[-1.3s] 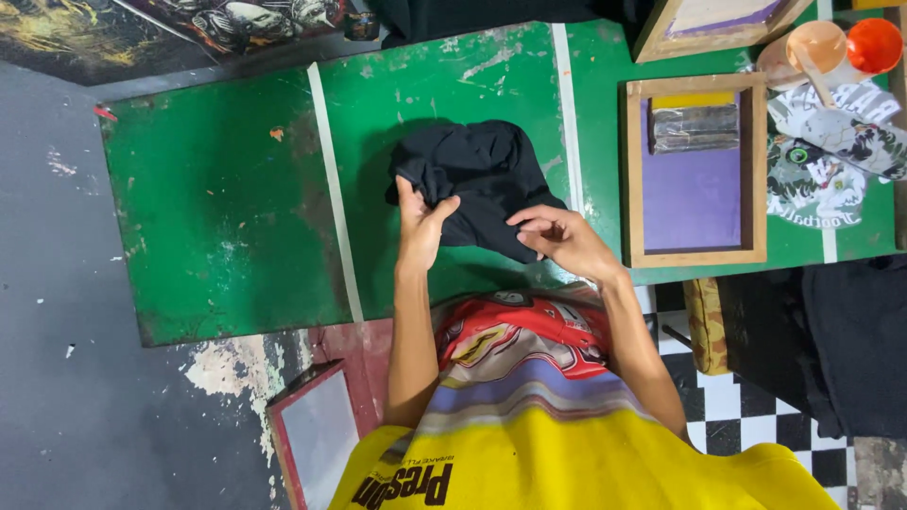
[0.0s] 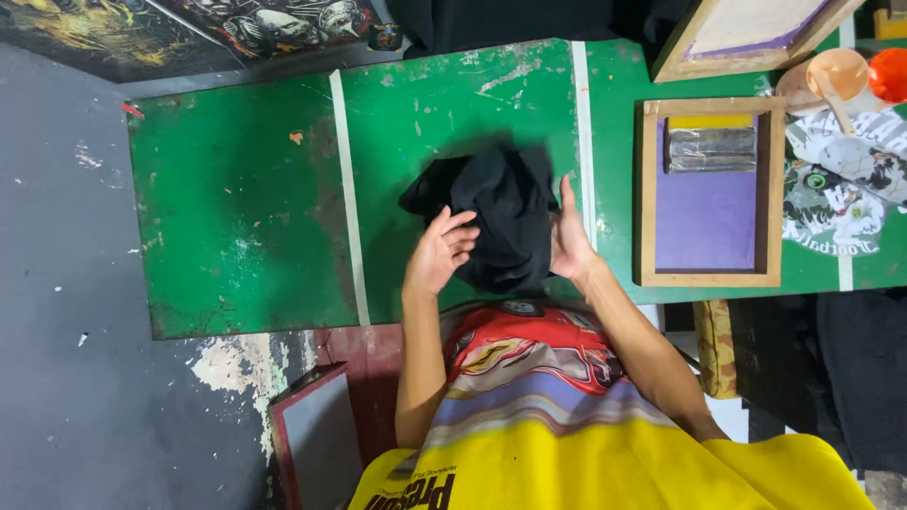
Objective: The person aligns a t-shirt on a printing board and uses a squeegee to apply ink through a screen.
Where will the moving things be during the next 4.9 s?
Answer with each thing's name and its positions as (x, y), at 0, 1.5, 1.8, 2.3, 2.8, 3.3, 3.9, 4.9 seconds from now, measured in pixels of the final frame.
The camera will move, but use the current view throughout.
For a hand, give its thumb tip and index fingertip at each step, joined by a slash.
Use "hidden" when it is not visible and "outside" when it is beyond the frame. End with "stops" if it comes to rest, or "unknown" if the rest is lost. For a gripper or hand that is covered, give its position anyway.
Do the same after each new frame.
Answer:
left hand: (441, 212)/(469, 218) (489, 230)/(473, 189) (515, 233)/(490, 191) (500, 235)/(478, 186) (496, 231)/(474, 184) (489, 236)/(479, 197) (451, 238)/(452, 202) (499, 238)/(492, 226)
right hand: (556, 177)/(499, 200) (522, 199)/(532, 219) (513, 206)/(506, 217) (505, 233)/(506, 211) (503, 230)/(512, 184) (510, 229)/(534, 156) (578, 185)/(571, 177) (518, 245)/(514, 237)

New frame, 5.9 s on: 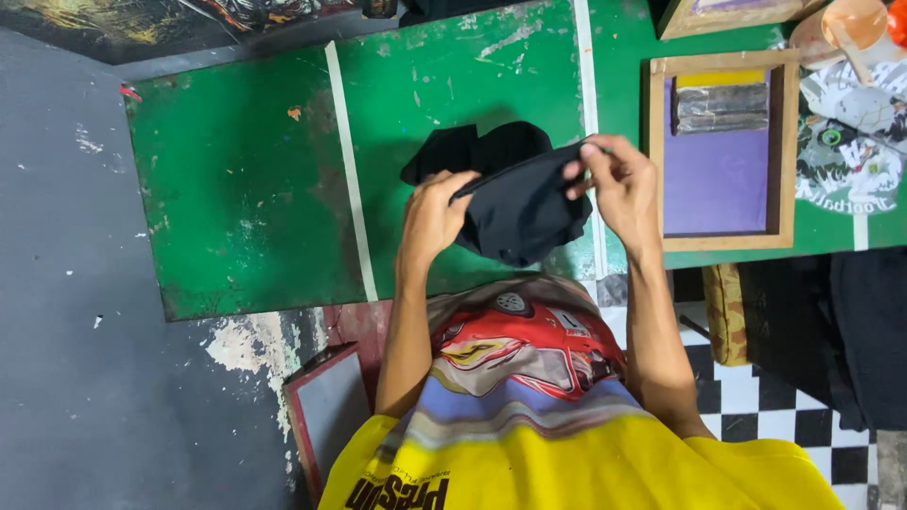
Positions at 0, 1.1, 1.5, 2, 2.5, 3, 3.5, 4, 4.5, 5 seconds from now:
black t-shirt: (507, 191) (509, 196) (509, 178) (509, 176) (506, 174) (483, 183) (476, 192) (472, 200) (466, 200) (466, 210)
left hand: (475, 194)/(475, 177) (482, 215)/(479, 202) (498, 215)/(482, 155) (437, 177)/(453, 168) (482, 201)/(468, 161) (462, 197)/(453, 160) (462, 241)/(454, 231) (457, 232)/(454, 229) (441, 216)/(442, 214) (458, 236)/(451, 234)
right hand: (580, 152)/(575, 146) (534, 178)/(548, 163) (509, 175)/(510, 165) (481, 209)/(481, 199) (485, 212)/(483, 209) (486, 213)/(485, 211) (489, 242)/(488, 236) (496, 231)/(497, 232) (504, 231)/(506, 234) (496, 231)/(497, 233)

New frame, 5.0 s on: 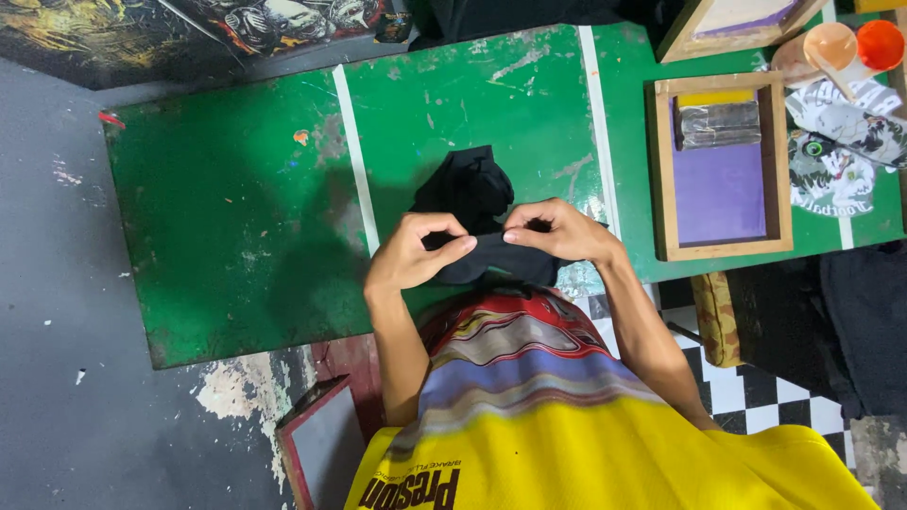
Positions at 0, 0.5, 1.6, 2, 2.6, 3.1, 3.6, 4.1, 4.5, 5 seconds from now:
black t-shirt: (479, 215) (482, 217) (475, 206) (482, 209) (475, 213) (476, 215) (474, 212) (477, 212) (481, 204) (470, 195)
left hand: (475, 241)/(466, 240) (467, 245)/(464, 239) (497, 243)/(490, 223) (485, 215)/(477, 219) (442, 187)/(437, 188) (421, 190)/(423, 194) (450, 211)/(446, 217) (449, 210)/(445, 218) (482, 233)/(473, 229) (515, 236)/(506, 223)
right hand: (509, 236)/(509, 238) (514, 229)/(514, 227) (497, 224)/(496, 217) (503, 202)/(503, 187) (507, 219)/(504, 223) (521, 224)/(522, 228) (524, 229)/(530, 237) (521, 230)/(523, 235) (515, 237)/(518, 237) (521, 228)/(527, 232)

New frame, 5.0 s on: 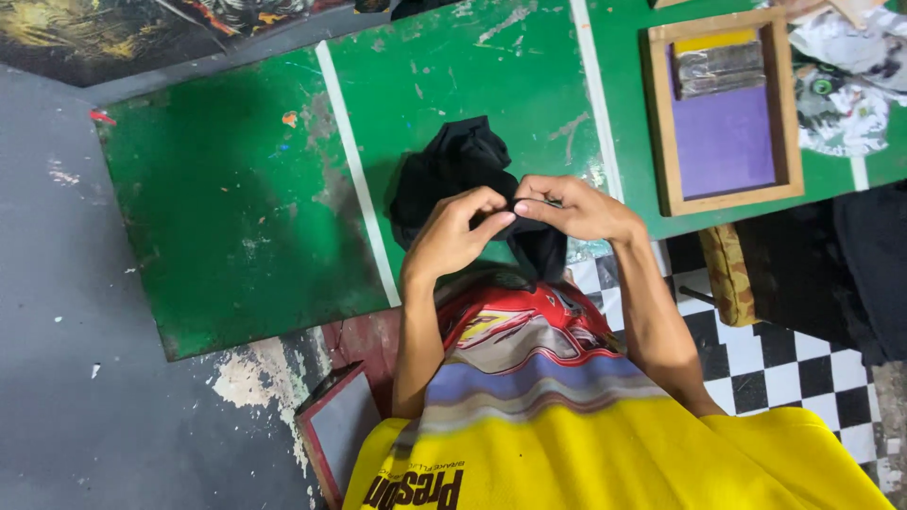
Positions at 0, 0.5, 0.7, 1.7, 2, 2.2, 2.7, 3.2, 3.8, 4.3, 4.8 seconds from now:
black t-shirt: (465, 181) (474, 179) (482, 184) (481, 190) (493, 190) (501, 185) (503, 179) (510, 181) (504, 179) (502, 178) (511, 187)
left hand: (512, 221)/(503, 209) (534, 221)/(517, 189) (520, 222)/(514, 218) (527, 237)/(515, 237) (502, 242)/(494, 245) (496, 228)/(487, 228) (500, 228)/(489, 227) (500, 228)/(490, 230) (518, 226)/(505, 225) (520, 225)/(506, 222) (511, 233)/(500, 235)
right hand: (520, 212)/(526, 216) (551, 223)/(547, 223) (559, 227)/(555, 224) (548, 226)/(540, 173) (579, 201)/(582, 199) (591, 181)/(593, 176) (575, 201)/(581, 187) (572, 205)/(574, 196) (529, 239)/(523, 203) (526, 243)/(520, 202) (578, 216)/(582, 208)

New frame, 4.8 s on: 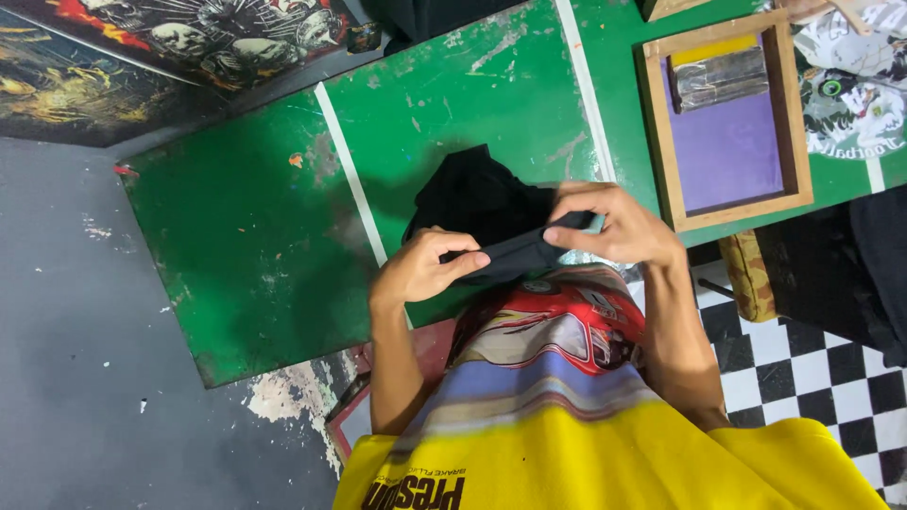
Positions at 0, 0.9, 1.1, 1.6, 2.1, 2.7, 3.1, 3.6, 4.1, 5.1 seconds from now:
black t-shirt: (485, 215) (476, 217) (500, 224) (479, 217) (481, 206) (497, 232) (508, 243) (529, 207) (482, 147) (453, 136)
left hand: (488, 259)/(480, 260) (505, 259)/(490, 263) (485, 264)/(459, 274) (488, 273)/(466, 278) (491, 247)/(479, 248) (500, 230)/(489, 226) (517, 217)/(518, 201) (537, 213)/(522, 183) (401, 217)/(385, 186) (523, 209)/(522, 201)
right hand: (549, 240)/(554, 232) (531, 259)/(532, 249) (606, 201)/(612, 197) (550, 232)/(553, 222) (549, 226)/(553, 222) (552, 211)/(571, 217) (515, 218)/(509, 209) (636, 143)/(620, 136) (738, 146)/(742, 125) (552, 213)/(553, 199)

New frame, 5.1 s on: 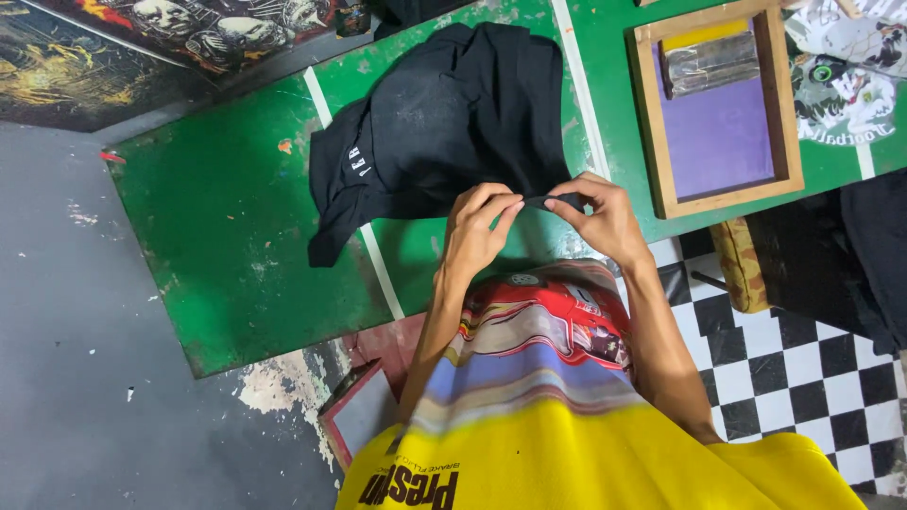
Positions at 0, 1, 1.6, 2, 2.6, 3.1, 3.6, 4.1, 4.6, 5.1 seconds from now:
black t-shirt: (446, 130) (442, 139) (444, 139) (453, 143) (470, 148) (467, 156) (478, 152) (475, 141) (481, 141) (490, 150)
left hand: (518, 206)/(517, 198) (512, 214)/(506, 210) (503, 216)/(501, 210) (496, 224)/(493, 221) (512, 220)/(509, 218) (504, 214)/(501, 211) (489, 216)/(484, 214) (479, 220)/(476, 214) (461, 215)/(466, 202) (449, 211)/(449, 197)
right hand: (548, 209)/(548, 195) (544, 200)/(541, 194) (515, 225)/(512, 206) (528, 223)/(521, 210) (520, 235)/(523, 219) (516, 216)/(518, 206) (482, 221)/(486, 206) (483, 206)/(484, 201) (489, 210)/(494, 203) (502, 204)/(501, 194)

